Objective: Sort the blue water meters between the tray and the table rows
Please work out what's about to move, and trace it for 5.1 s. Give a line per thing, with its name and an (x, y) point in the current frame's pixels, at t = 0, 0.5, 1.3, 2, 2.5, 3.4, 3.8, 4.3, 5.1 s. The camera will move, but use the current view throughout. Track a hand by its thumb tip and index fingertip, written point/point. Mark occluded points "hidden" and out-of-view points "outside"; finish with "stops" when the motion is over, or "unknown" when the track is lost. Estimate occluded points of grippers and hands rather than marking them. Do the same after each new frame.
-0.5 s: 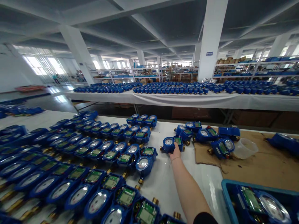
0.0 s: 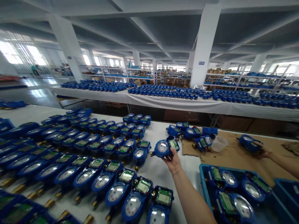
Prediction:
blue water meter with open display: (166, 148) outside hidden outside outside outside outside outside outside
right hand: (172, 149)/(171, 149) outside unknown

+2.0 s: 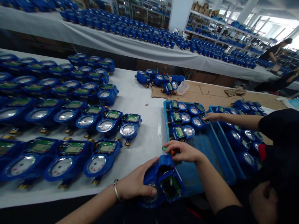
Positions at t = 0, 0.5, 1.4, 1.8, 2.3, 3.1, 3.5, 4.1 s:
blue water meter with open display: (160, 185) (136, 186) (137, 187) (139, 195) (143, 190) (198, 164) (192, 157) (198, 162)
left hand: (155, 194)/(161, 159) (149, 192)/(156, 160) (147, 188)/(156, 162) (150, 193)/(158, 167) (148, 186)/(155, 161) (188, 173)/(188, 160) (174, 166)/(177, 162) (179, 148)/(178, 141)
right hand: (174, 159)/(167, 152) (162, 186)/(152, 181) (162, 170)/(162, 157) (158, 180)/(154, 169) (174, 178)/(178, 164) unknown

